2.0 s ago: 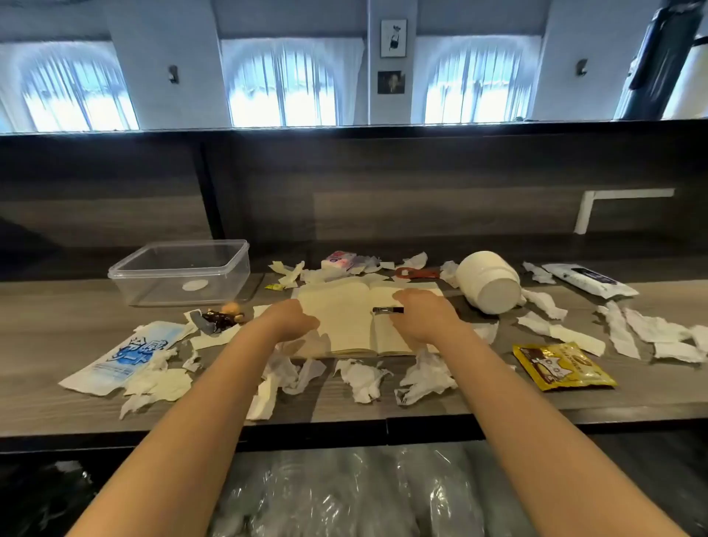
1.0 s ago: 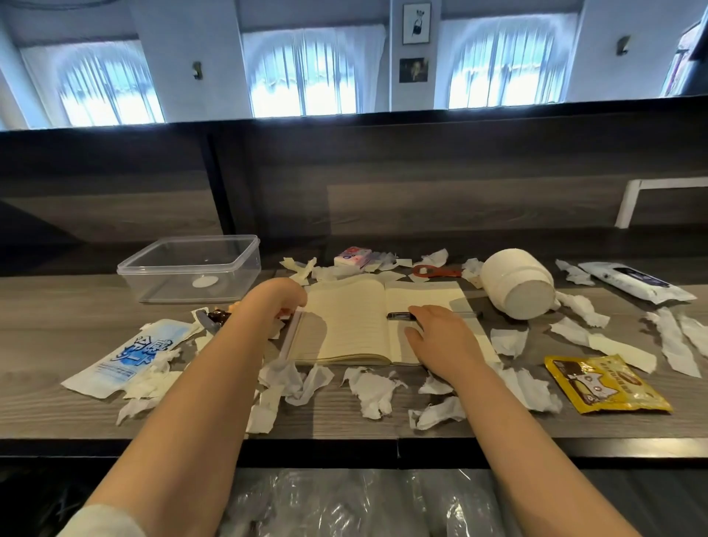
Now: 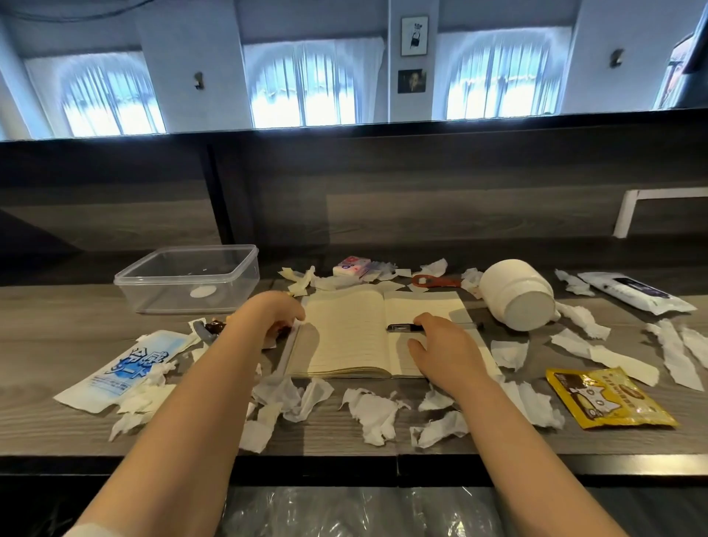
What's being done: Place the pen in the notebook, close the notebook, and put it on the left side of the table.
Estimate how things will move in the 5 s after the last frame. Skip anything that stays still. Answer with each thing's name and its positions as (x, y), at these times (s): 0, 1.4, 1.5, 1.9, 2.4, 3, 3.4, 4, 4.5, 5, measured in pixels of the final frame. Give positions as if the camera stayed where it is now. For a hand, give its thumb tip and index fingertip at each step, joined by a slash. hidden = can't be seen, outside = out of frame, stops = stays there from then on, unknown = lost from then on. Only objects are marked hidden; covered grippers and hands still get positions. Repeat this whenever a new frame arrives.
notebook with pastel cartoon cover: (384, 332) (432, 312) (430, 314) (414, 320) (420, 321) (361, 327) (361, 329) (365, 326) (371, 319) (353, 350)
black pen: (407, 328) hidden hidden (445, 333) stops
left hand: (304, 321)/(288, 326) (409, 329)/(404, 324) (404, 336)/(390, 327) (376, 336)/(357, 316) (381, 325)/(374, 322) (345, 336)/(320, 317) (352, 343)/(323, 314) (344, 339)/(321, 305) (340, 338)/(315, 295) (304, 381)/(281, 317)
right hand: (410, 335)/(414, 317) (462, 297)/(456, 272) (464, 299)/(456, 277) (428, 290)/(427, 251) (451, 320)/(461, 286) (385, 339)/(401, 309) (385, 353)/(406, 360) (395, 345)/(409, 339) (414, 324)/(438, 302) (403, 364)/(408, 331)

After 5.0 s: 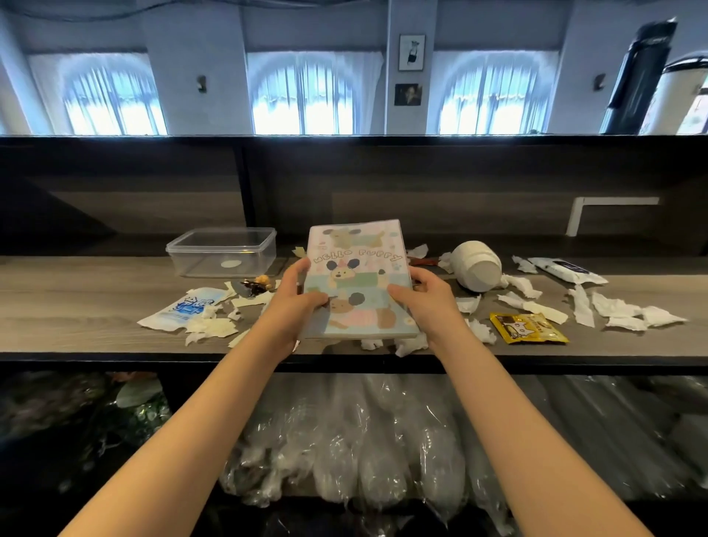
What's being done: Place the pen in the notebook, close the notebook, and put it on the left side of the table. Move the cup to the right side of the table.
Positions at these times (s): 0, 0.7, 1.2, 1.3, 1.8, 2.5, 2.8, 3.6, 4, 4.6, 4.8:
notebook with pastel cartoon cover: (357, 279) (171, 283) (95, 296) (96, 298) (99, 307) (83, 309) (83, 309) hidden hidden hidden hidden
white ceramic cup: (476, 266) (476, 266) (476, 266) (476, 266) (476, 266) (476, 266) (476, 266) (474, 267) (468, 264) (533, 277) (589, 283)
left hand: (326, 297)/(309, 261) (141, 305)/(128, 268) (80, 297)/(59, 280) (82, 295)/(60, 281) (93, 302)/(79, 294) (157, 293)/(155, 285) (264, 296)/(265, 286) (449, 249)/(440, 258) (457, 244)/(453, 258) (504, 266)/(504, 263) (551, 273)/(565, 267)
right hand: (389, 286)/(393, 270) (196, 295)/(199, 270) (107, 313)/(116, 299) (102, 316)/(117, 302) (100, 318)/(121, 313) (184, 292)/(196, 283) (294, 292)/(302, 283) (478, 244)/(495, 254) (469, 263)/(488, 253) (515, 294)/(555, 256) (566, 301)/(611, 266)

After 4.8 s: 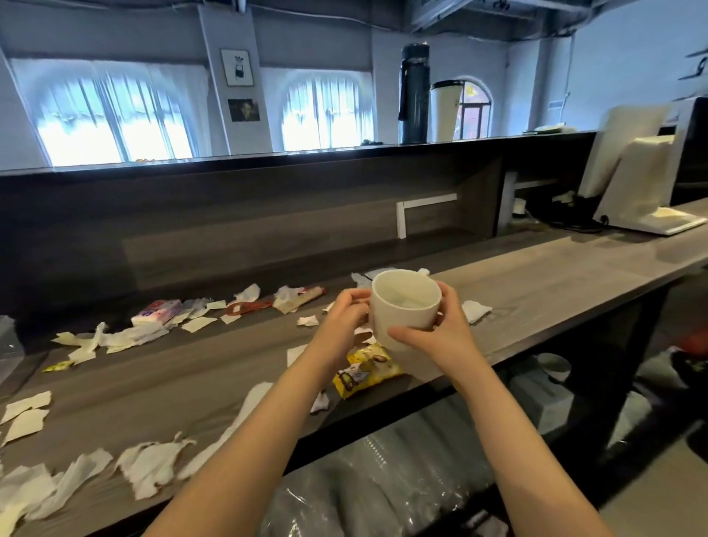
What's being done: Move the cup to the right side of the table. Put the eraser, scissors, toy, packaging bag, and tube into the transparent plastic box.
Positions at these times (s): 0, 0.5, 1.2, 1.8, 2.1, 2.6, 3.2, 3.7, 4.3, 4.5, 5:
white ceramic cup: (405, 308) (518, 281) (462, 297) (456, 296) (455, 297) (455, 297) hidden hidden hidden hidden hidden
small pink pack (eraser): (157, 313) (157, 313) (157, 313) (157, 313) (157, 313) (157, 313) (157, 313) (168, 306) (134, 295) (140, 304) outside
red scissors: (250, 306) (250, 306) (250, 306) (250, 306) (250, 306) (250, 306) (244, 307) (240, 309) (251, 306) (244, 303) (30, 326)
bunch of torn white tissue scraps: (475, 311) (437, 315) (337, 323) (344, 323) (349, 324) stops
left hand: (368, 307)/(379, 298) (462, 319)/(470, 294) (393, 323)/(385, 316) (404, 327)/(394, 322) (380, 325)/(375, 321) (182, 368)/(182, 369) (139, 303)/(128, 308) (166, 311)/(152, 309) (134, 297)/(121, 286) (141, 306)/(128, 295) outside
right hand: (387, 336)/(420, 284) (500, 294)/(538, 259) (451, 308)/(476, 276) (443, 314)/(485, 289) (431, 328)/(427, 328) (260, 338)/(260, 335) (198, 305)/(198, 289) (234, 289)/(234, 283) (236, 313)/(249, 287) (232, 309)/(237, 293) (9, 322)/(11, 329)

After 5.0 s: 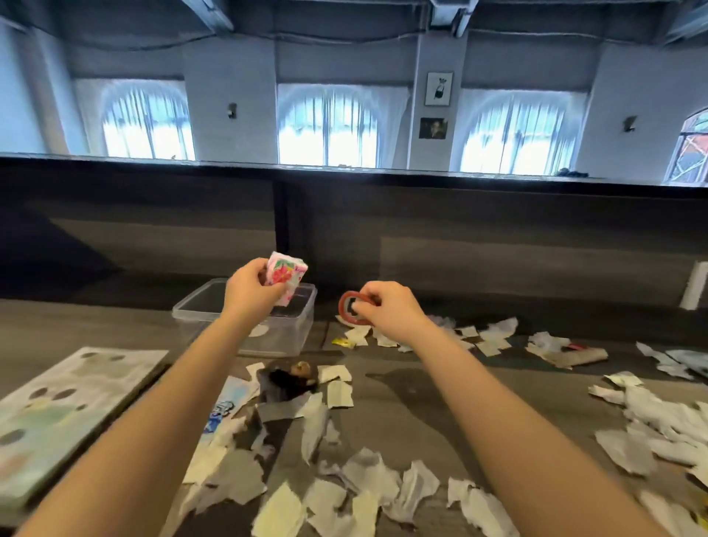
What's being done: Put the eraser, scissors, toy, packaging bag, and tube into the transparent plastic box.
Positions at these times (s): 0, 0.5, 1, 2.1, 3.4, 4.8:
small pink pack (eraser): (284, 277) (262, 308) (279, 340) stops
red scissors: (356, 308) (311, 284) (316, 285) (275, 297) hidden hidden
small dark toy figurine: (288, 380) (288, 380) (288, 380) (288, 380) (288, 379) (91, 377)
blue and white packaging bag: (225, 406) (225, 406) (225, 406) (225, 406) (225, 406) (191, 428)
left hand: (285, 284)/(281, 271) (266, 304)/(268, 291) (288, 331)/(290, 327) (260, 322)/(261, 320) (296, 379)/(279, 370) (126, 375)/(112, 360)
right hand: (354, 302)/(356, 309) (308, 276)/(308, 281) (312, 278)/(312, 281) (266, 291)/(259, 288) (319, 324)/(314, 317) (206, 433)/(182, 396)

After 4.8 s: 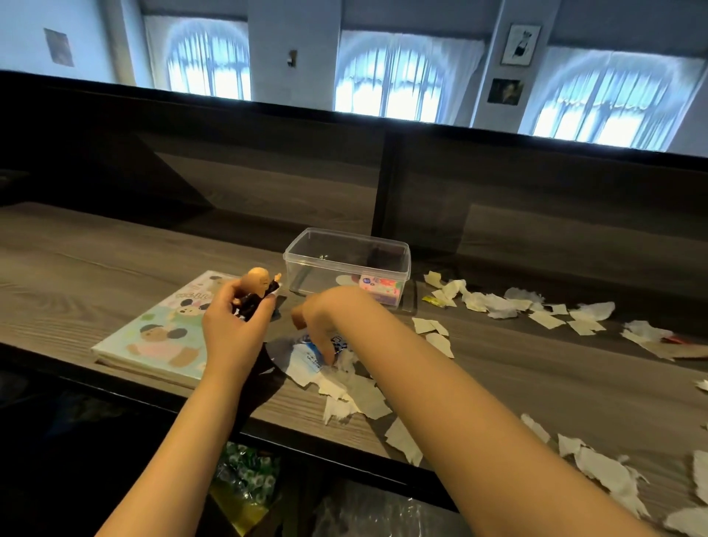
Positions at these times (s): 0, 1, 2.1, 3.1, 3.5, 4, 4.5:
small dark toy figurine: (252, 293) (332, 228) (347, 279) stops
blue and white packaging bag: (310, 352) (417, 246) (396, 237) hidden hidden hidden hidden
left hand: (273, 297)/(263, 283) (337, 233)/(336, 224) (342, 243)/(336, 242) (322, 242)/(317, 237) (400, 263)/(395, 259) (605, 368)/(587, 357) outside
right hand: (328, 358)/(300, 324) (425, 220)/(424, 220) (402, 212)/(401, 217) (371, 234)/(366, 224) (458, 267)/(455, 265) outside outside

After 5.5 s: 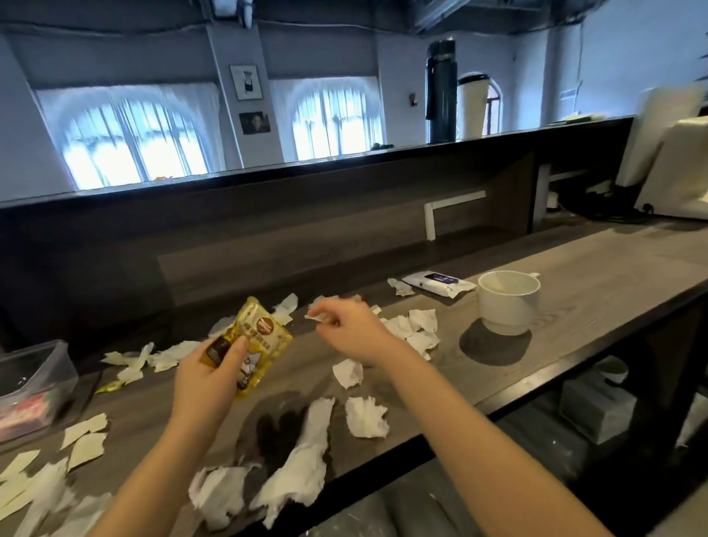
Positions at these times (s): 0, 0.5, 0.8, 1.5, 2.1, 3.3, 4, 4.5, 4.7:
yellow snack packet: (249, 344) (289, 289) (305, 294) (320, 288) (232, 292) outside outside outside outside
white wipes pack with dark blue label: (439, 283) (437, 282) (436, 282) (414, 267) (307, 276) outside outside outside outside
left hand: (246, 332)/(252, 341) (287, 279)/(292, 288) (303, 284)/(307, 291) (316, 280)/(320, 288) (222, 288)/(225, 286) outside outside outside outside
right hand: (318, 324)/(305, 312) (418, 274)/(427, 261) (424, 287)/(436, 278) (420, 284)/(428, 257) (305, 281)/(316, 268) outside outside outside outside

